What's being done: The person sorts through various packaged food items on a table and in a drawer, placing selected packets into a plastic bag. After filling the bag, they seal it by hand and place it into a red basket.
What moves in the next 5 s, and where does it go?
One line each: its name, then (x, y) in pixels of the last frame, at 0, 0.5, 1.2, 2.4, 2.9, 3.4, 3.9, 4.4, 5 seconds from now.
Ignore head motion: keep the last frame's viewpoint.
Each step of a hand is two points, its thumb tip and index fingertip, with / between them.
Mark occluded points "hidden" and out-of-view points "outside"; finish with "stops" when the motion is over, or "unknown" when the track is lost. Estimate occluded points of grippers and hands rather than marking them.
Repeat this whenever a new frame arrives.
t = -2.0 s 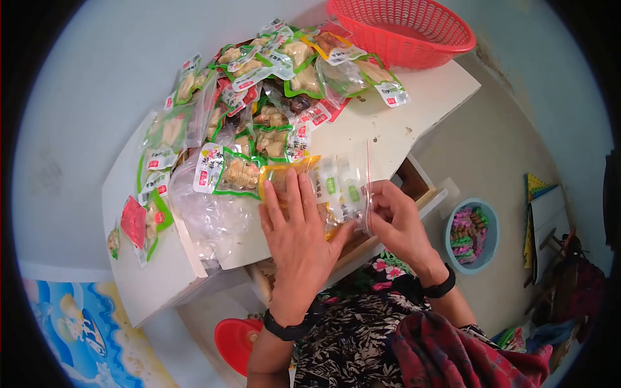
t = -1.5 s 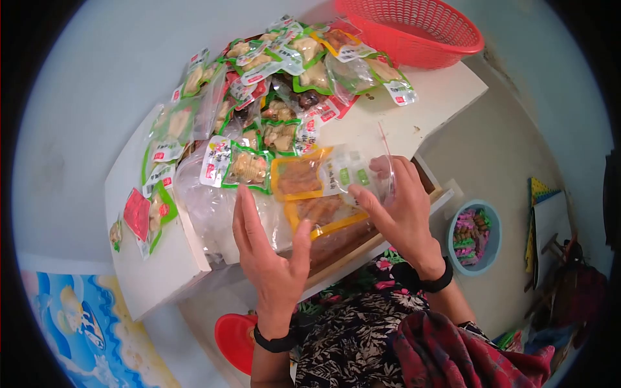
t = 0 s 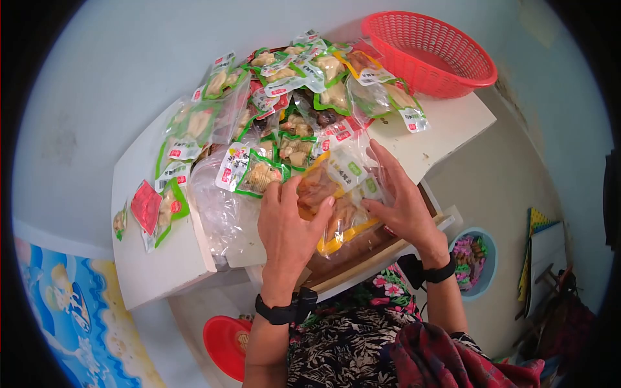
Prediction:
clear zip bag of yellow snack packets: (338, 199) (336, 201) (329, 203) (340, 199) (340, 199) (340, 199) (343, 182) (338, 187) (338, 203)
yellow-edged snack packet: (365, 66) (365, 66) (365, 66) (365, 66) (365, 61) (452, 149) (425, 183) (452, 183) (395, 183)
left hand: (326, 202)/(299, 176) (323, 204)/(301, 179) (310, 218)/(292, 182) (282, 228)/(273, 214) (283, 229)/(276, 215) (291, 233)/(284, 217) (402, 209)/(386, 195) (400, 194)/(390, 196) (408, 203)/(404, 200)
right hand: (366, 203)/(374, 143) (364, 215)/(367, 153) (353, 186)/(362, 144) (402, 99)/(399, 83) (380, 75)/(384, 72) (479, 151)/(491, 139) (449, 176)/(447, 175) (471, 182)/(466, 179) (418, 177)/(412, 174)

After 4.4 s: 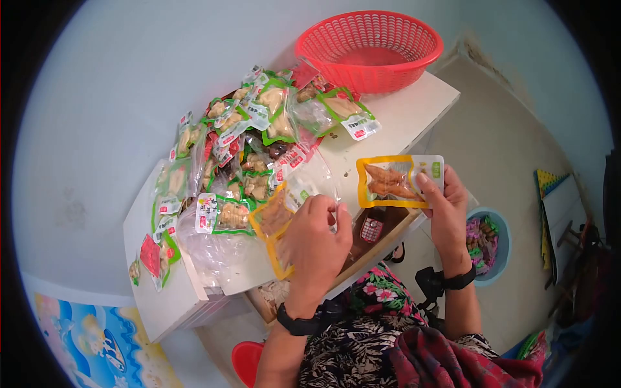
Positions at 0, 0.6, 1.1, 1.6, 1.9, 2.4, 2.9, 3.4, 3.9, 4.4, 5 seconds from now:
clear zip bag of yellow snack packets: (296, 211) (294, 227) (300, 219) (304, 227) (302, 232) (304, 225) (301, 226) (294, 231) stops
yellow-edged snack packet: (400, 181) (335, 198) (307, 220) (297, 244) (291, 249) (295, 245) stops
empty clear plastic bag: (192, 170) (192, 170) (192, 170) (192, 170) (192, 170) (192, 170) (192, 170) (192, 170) (192, 170) (198, 161) (258, 78)
left hand: (345, 207)/(334, 211) (346, 216)/(339, 215) (324, 241)/(304, 217) (305, 275)/(240, 240) (302, 272)/(258, 234) (303, 270)/(275, 234) (304, 272)/(273, 235) stops
right hand: (421, 175)/(418, 172) (354, 187)/(353, 184) (340, 198)/(339, 202) (329, 229)/(332, 216) (315, 243)/(321, 231) (328, 148)/(329, 150) (292, 111)/(293, 111) (223, 172)/(214, 168) (214, 193)/(189, 176) (216, 169)/(208, 159) (287, 73)/(286, 72)

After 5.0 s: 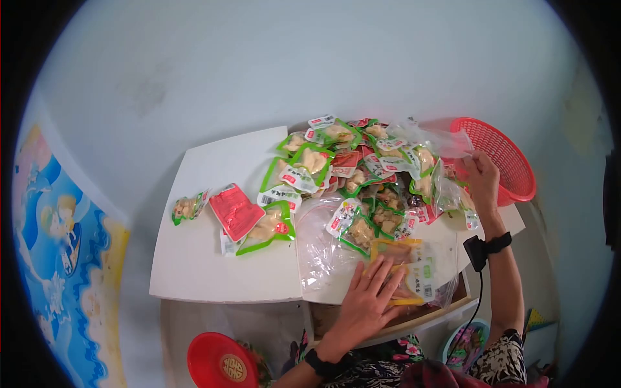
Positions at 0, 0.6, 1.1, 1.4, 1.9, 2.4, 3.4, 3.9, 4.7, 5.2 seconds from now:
clear zip bag of yellow snack packets: (414, 272) (415, 272) (416, 272) (410, 272) (408, 273) (408, 273) (420, 278) (429, 272) stops
yellow-edged snack packet: hidden hidden hidden hidden hidden hidden (406, 218) (439, 201) (459, 325) (483, 277)
empty clear plastic bag: (434, 139) (477, 153) stops
left hand: (398, 310)/(403, 268) (401, 307)/(405, 268) (399, 306)/(403, 268) (399, 305)/(403, 269) (401, 309)/(401, 269) (401, 310)/(402, 270) (408, 306)/(405, 264) (409, 306)/(404, 266) (451, 339)/(450, 318) (459, 285)/(464, 262)
right hand: (467, 158)/(463, 156) (481, 175)/(491, 156) (440, 193)/(438, 188) (392, 195)/(392, 200) (381, 189)/(381, 190) (385, 186)/(388, 192) (419, 229)/(430, 215) (459, 224)/(461, 218) (475, 324)/(474, 308) (497, 282)/(495, 277)

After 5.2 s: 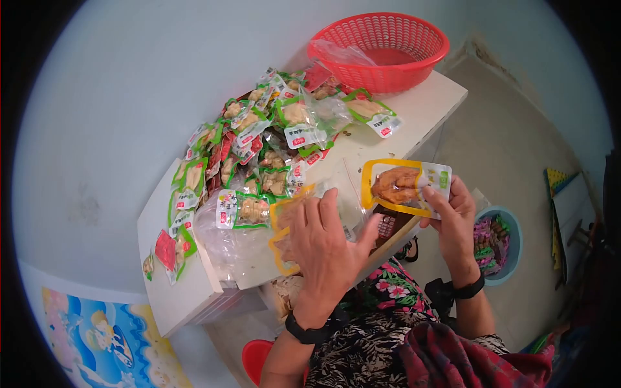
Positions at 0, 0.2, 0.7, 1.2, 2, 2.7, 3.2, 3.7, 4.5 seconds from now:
clear zip bag of yellow snack packets: (312, 209) (305, 212) (300, 231) (303, 231) (315, 235) (318, 233) (316, 227) (316, 222) (268, 209)
yellow-edged snack packet: (406, 187) (393, 191) (333, 199) (302, 210) (301, 223) (302, 220) (296, 214) (298, 208) hidden
left hand: (363, 217)/(337, 192) (350, 214)/(339, 206) (356, 211)/(352, 208) (352, 224)/(345, 216) (317, 261)/(282, 221) (314, 258)/(284, 216) (317, 261)/(300, 221) (312, 254)/(309, 223) (262, 247)/(260, 225)
right hand: (429, 186)/(427, 179) (418, 190)/(416, 185) (358, 193)/(355, 186) (329, 209)/(328, 201) (331, 244)/(333, 231) (327, 252)/(343, 246) (323, 208)/(333, 207) (339, 185)/(341, 188) (291, 237)/(289, 170)

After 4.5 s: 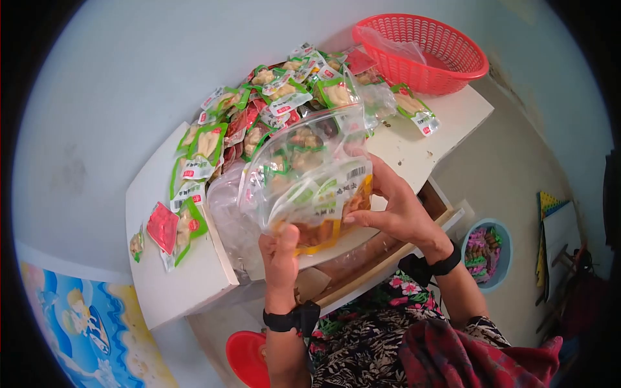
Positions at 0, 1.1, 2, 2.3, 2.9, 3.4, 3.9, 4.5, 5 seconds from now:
clear zip bag of yellow snack packets: (312, 189) (314, 192) (316, 201) (315, 205) (297, 204) (328, 196) (310, 205) (269, 216) (281, 204)
left hand: (300, 233)/(297, 207) (317, 232)/(304, 211) (316, 236)/(299, 203) (289, 215)/(285, 192) (220, 191)/(234, 176) (297, 171)/(288, 118) (273, 187)/(260, 186) (205, 221)/(207, 216) (233, 216)/(238, 198)
right hand: (346, 223)/(348, 148) (353, 221)/(334, 170) (346, 222)/(331, 176) (339, 193)/(331, 182) (349, 121)/(337, 124) (340, 138)/(332, 132) (346, 144)/(340, 138) (337, 133)/(325, 134) (340, 127)/(326, 136)

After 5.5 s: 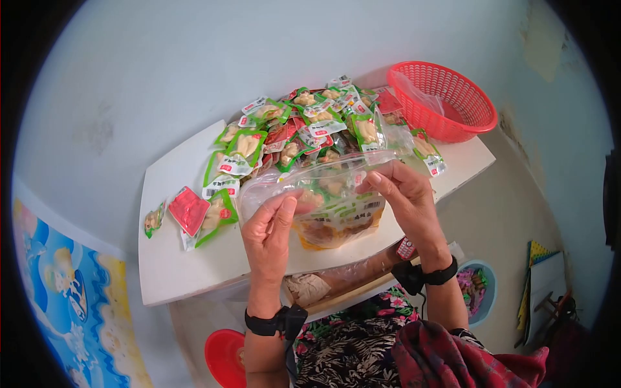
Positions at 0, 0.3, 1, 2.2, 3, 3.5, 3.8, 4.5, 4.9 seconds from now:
clear zip bag of yellow snack packets: (334, 204) (335, 205) (355, 218) (475, 88) (464, 120) (477, 118) stops
empty clear plastic bag: (418, 94) (418, 94) (418, 94) (418, 94) (418, 94) (415, 93) (422, 77) (338, 249) (340, 251)
left hand: (292, 202)/(299, 192) (299, 207)/(282, 181) (343, 240)/(340, 209) (324, 248)/(309, 219) (322, 250)/(315, 220) (324, 251)/(315, 221) (321, 256)/(308, 226) (302, 265)/(291, 244) (298, 279)/(282, 257)
right hand: (372, 177)/(368, 182) (367, 183)/(376, 186) (369, 194)/(374, 166) (492, 83)/(491, 91) (478, 117)/(482, 114) (432, 102)/(435, 98) (447, 91)/(436, 90) (386, 209)/(380, 209) (381, 213)/(387, 205)

